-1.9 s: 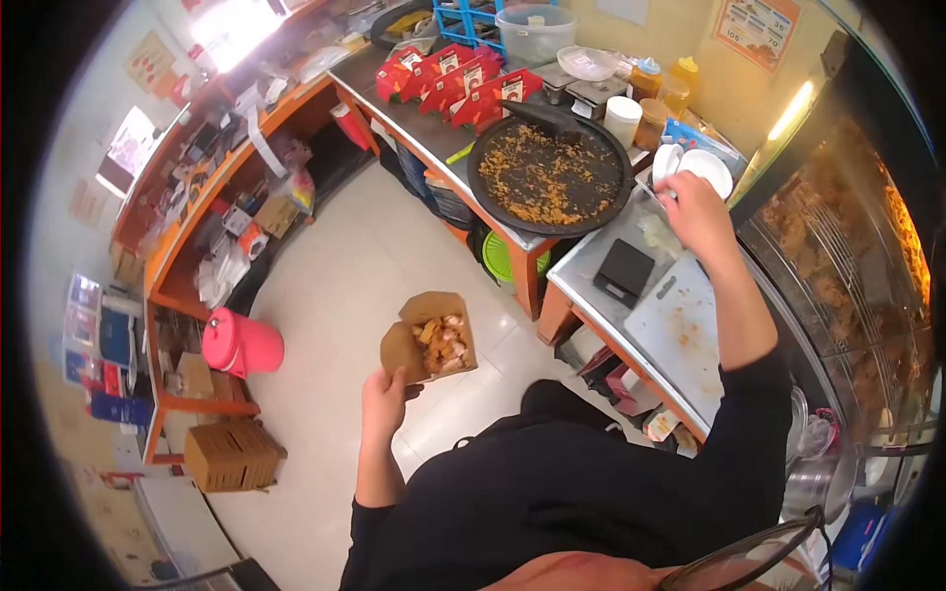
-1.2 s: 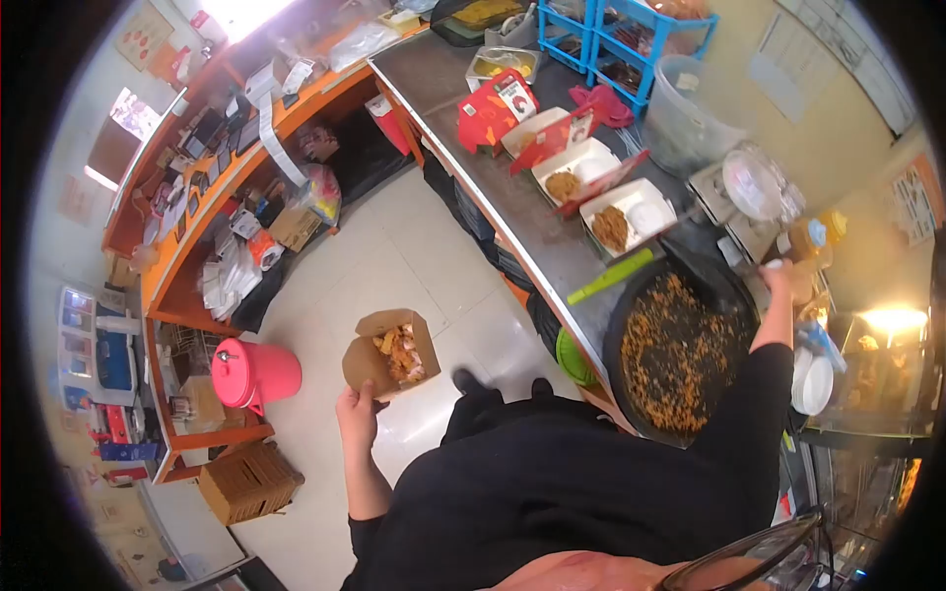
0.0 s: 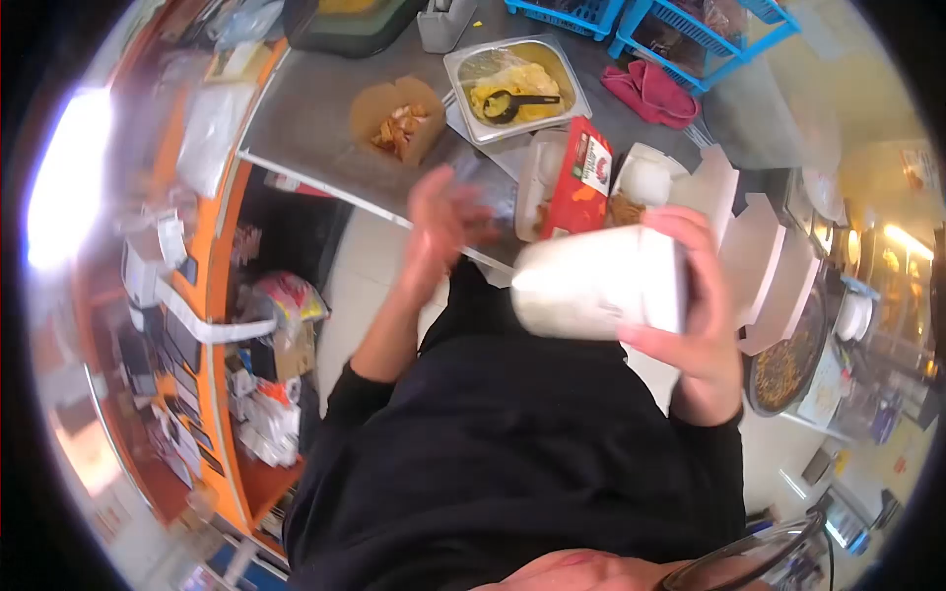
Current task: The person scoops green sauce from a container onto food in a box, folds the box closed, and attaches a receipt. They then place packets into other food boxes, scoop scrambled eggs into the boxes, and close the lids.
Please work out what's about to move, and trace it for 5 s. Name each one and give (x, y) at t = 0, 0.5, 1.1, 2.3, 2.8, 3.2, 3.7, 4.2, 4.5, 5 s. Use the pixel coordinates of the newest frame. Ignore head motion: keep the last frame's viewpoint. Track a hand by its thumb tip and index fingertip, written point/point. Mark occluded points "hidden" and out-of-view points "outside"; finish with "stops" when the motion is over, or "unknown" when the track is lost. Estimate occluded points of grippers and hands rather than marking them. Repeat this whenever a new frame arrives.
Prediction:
plastic jar of green seasoning: (594, 284) (472, 229) (534, 239) (412, 182) (309, 162) (309, 150) (290, 157) stops
white jar lid: (665, 281) (501, 236) (708, 340) hidden (655, 309) stops
lime green measuring scoop: (723, 342) (723, 342) (723, 342) (709, 311) (381, 167) (395, 135) (454, 109) (437, 92) (446, 105) (428, 116)
left hand: (425, 236)/(446, 167) (453, 179)/(487, 215) (513, 190)/(551, 202) (356, 133)/(419, 128) (276, 145)/(318, 139) (281, 138)/(321, 139) (261, 153)/(295, 145) stops
right hand: (629, 337)/(653, 225) (472, 295)/(475, 236) (675, 337)/(703, 323) (743, 310)/(740, 270) (341, 160)/(340, 143) (381, 119)/(388, 118) (444, 96)/(456, 91) (410, 90)/(421, 81) (419, 104)/(425, 95) (401, 113)/(406, 103)

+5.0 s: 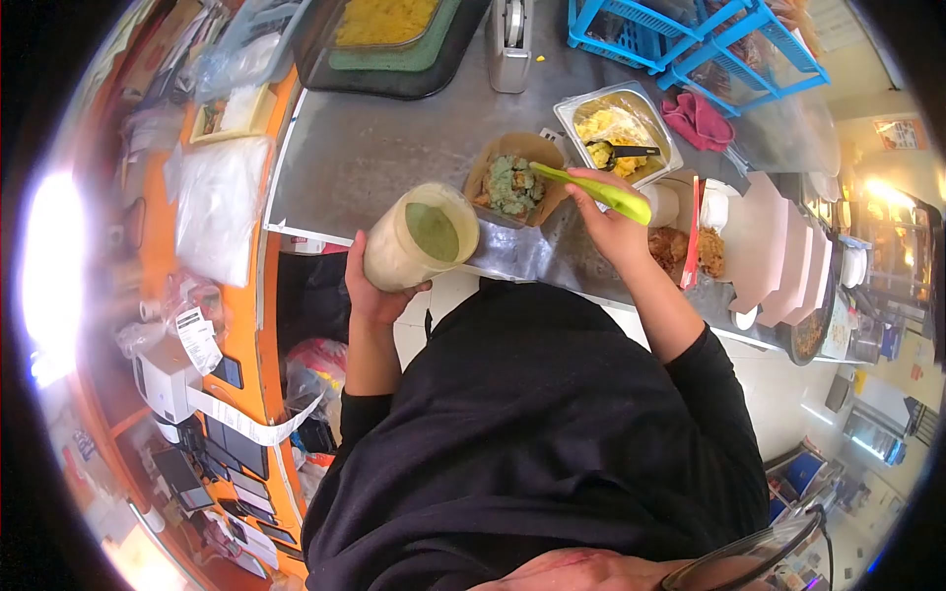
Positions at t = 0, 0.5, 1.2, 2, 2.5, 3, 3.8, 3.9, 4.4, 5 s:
brown paper food box: (516, 180) (516, 180) (516, 180) (513, 194) (528, 227) (533, 240) (533, 229) stops
plastic jar of green seasoning: (420, 236) (446, 239) (388, 261) (364, 265) (367, 266) (384, 259) (415, 259) (433, 262) (453, 257) (435, 268)
lime green measuring scoop: (594, 189) (544, 182) (440, 185) (402, 185) (413, 186) (445, 189) (484, 198) (506, 209) (557, 247) (615, 212)
left hand: (356, 232)/(404, 218) (383, 226)/(437, 215) (355, 252)/(398, 223) (324, 267)/(367, 227) (325, 267)/(369, 229) (340, 266)/(387, 230) (369, 251)/(418, 230) (381, 253)/(425, 225) (390, 250)/(446, 232) (379, 268)/(425, 248)
right hand: (573, 188)/(575, 176) (514, 199)/(510, 180) (545, 120)/(536, 104) (537, 169)/(546, 166) (572, 216)/(573, 215) (584, 226)/(581, 221) (567, 223)/(591, 179) (568, 245)/(580, 167) (578, 235)/(567, 217) (665, 203)/(653, 196)

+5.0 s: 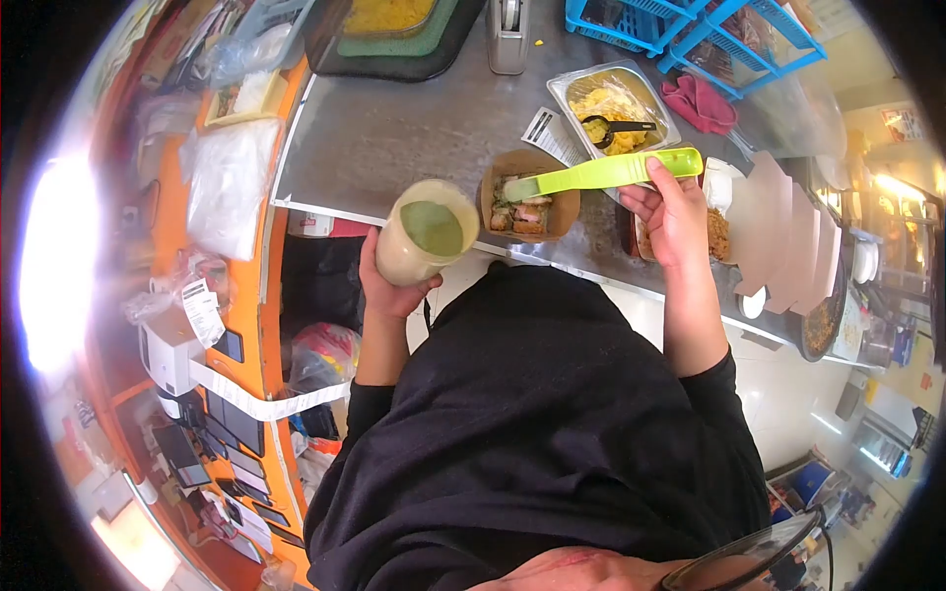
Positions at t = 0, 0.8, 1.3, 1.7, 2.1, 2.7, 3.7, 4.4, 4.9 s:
plastic jar of green seasoning: (426, 232) (414, 231) (412, 228) (419, 223) (422, 218) (594, 194) (766, 310) (836, 332) (888, 270)
white jar lid: (752, 301) (752, 301) (752, 301) (752, 301) (752, 301) (752, 301) (756, 299) (831, 324) (896, 279)
lime green measuring scoop: (603, 173) (613, 185) (602, 188) (593, 198) (608, 194) (807, 363) (787, 296) stops
left hand: (371, 230)/(417, 212) (357, 229)/(405, 209) (355, 227)/(405, 207) (363, 224)/(408, 205) (363, 216)/(412, 198) (567, 178)/(616, 174) (762, 295)/(771, 292) (830, 306)/(824, 288) (763, 271)/(757, 267)
right hand: (652, 161)/(641, 158) (633, 180)/(637, 173) (614, 191)/(621, 177) (600, 210)/(605, 191) (614, 206)/(621, 186) (809, 384)/(801, 405) (762, 316)/(790, 304) (842, 354)/(863, 329) (895, 273)/(909, 274)

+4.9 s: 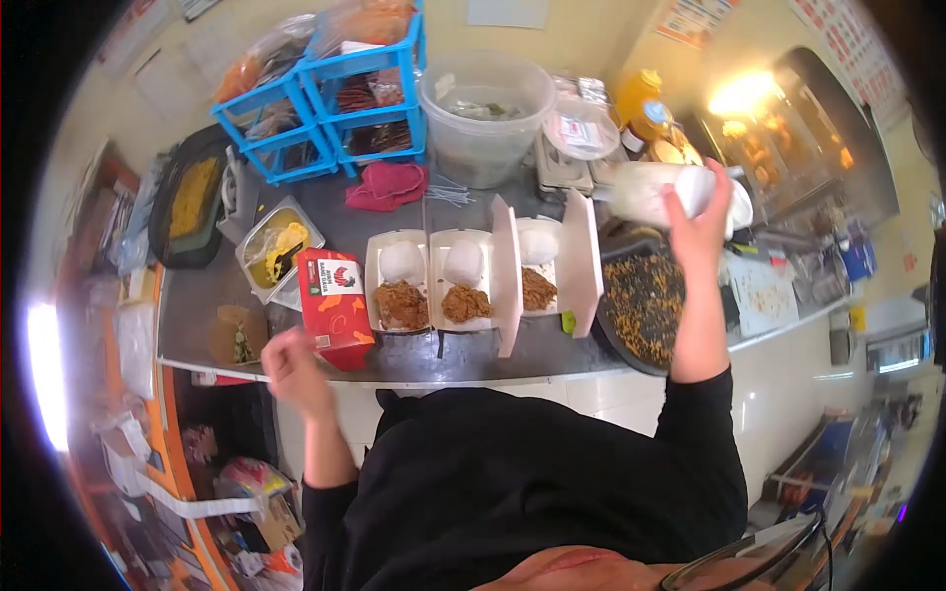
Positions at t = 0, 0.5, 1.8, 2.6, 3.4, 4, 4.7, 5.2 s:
brown paper food box: (238, 335) (238, 335) (244, 337) (250, 331) (248, 354) (253, 353) (271, 371) (256, 371)
plastic jar of green seasoning: (655, 194) (672, 174) hidden hidden hidden hidden hidden hidden
left hand: (290, 337)/(295, 334) (374, 494)/(374, 492) (223, 365)/(212, 317) (234, 350)/(226, 310) (223, 338)/(225, 337) (229, 338)/(232, 341) (241, 350)/(243, 348) (214, 378)/(206, 369)
right hand: (668, 188)/(711, 165) (653, 168)/(681, 166) (236, 363)/(259, 312) (235, 339)/(235, 320) (230, 353)/(235, 343) (233, 346)/(239, 341) (244, 368)/(248, 353) (248, 388)/(228, 346)

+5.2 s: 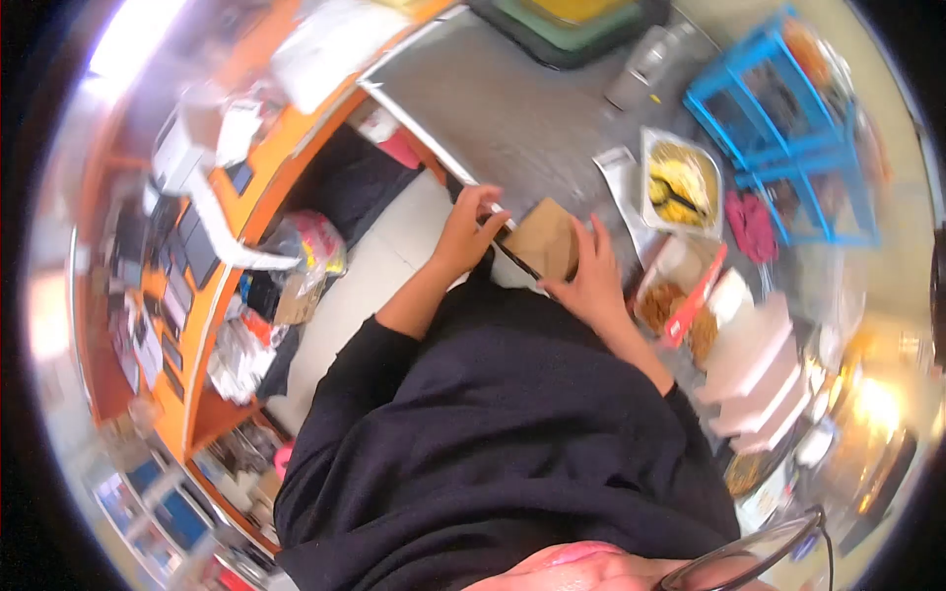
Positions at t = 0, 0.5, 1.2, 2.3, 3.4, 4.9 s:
brown paper food box: (541, 242) (550, 159) (550, 159) (550, 159) (557, 160) (545, 89)
long white label strip: (229, 248) (189, 231) (178, 204) (202, 206) (226, 243) (226, 243)
small white sticker label: hidden hidden hidden hidden (555, 151) (551, 83)
printed order receipt: (621, 189) (621, 189) (621, 189) (621, 189) (621, 189) (642, 212)
left hand: (504, 215)/(498, 193) (226, 242)/(238, 241) (178, 210)/(181, 193) (191, 224)/(192, 208) (552, 199)/(575, 154) (624, 193)/(618, 162)
right hand: (554, 279)/(583, 223) (404, 198)/(411, 195) (188, 186)/(189, 185) (176, 206)/(175, 206) (579, 163)/(601, 167) (621, 225)/(627, 210)

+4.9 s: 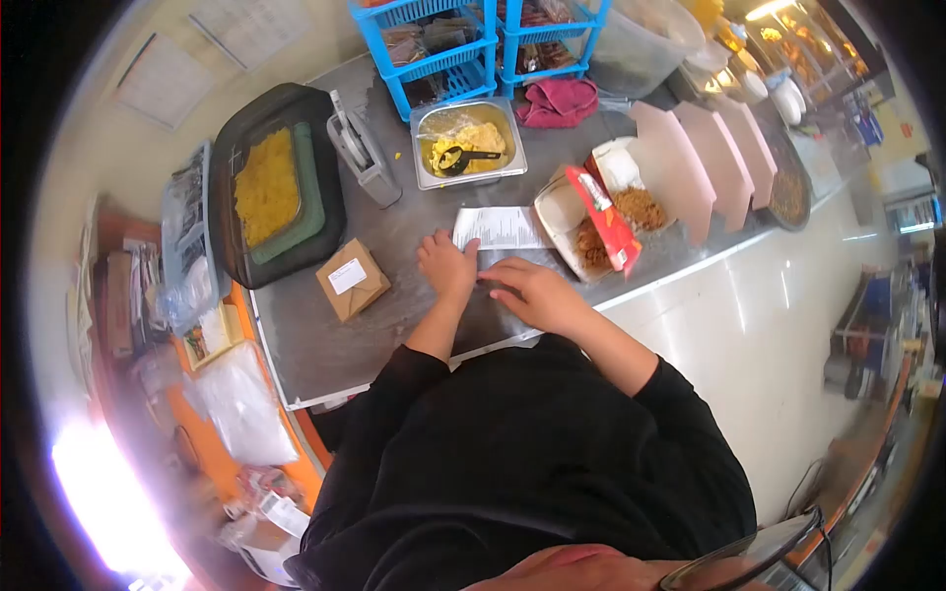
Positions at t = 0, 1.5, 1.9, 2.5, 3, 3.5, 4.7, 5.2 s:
printed order receipt: (500, 228) (546, 238) (511, 238) (495, 261) (527, 253) (564, 234) (540, 99) (606, 68)
orange sauce packets: hidden hidden hidden outside outside (741, 104) hidden hidden
left hand: (475, 242)/(444, 234) (539, 229)/(532, 220) (496, 237)/(444, 226) (468, 270)/(460, 254) (498, 261)/(491, 245) (540, 231)/(522, 211) (555, 101)/(475, 51) (632, 67)/(556, 1)
right hand: (499, 294)/(489, 278) (600, 175)/(608, 181) (614, 5)/(606, 5) outside outside (751, 93)/(746, 89) (640, 69)/(630, 69) outside

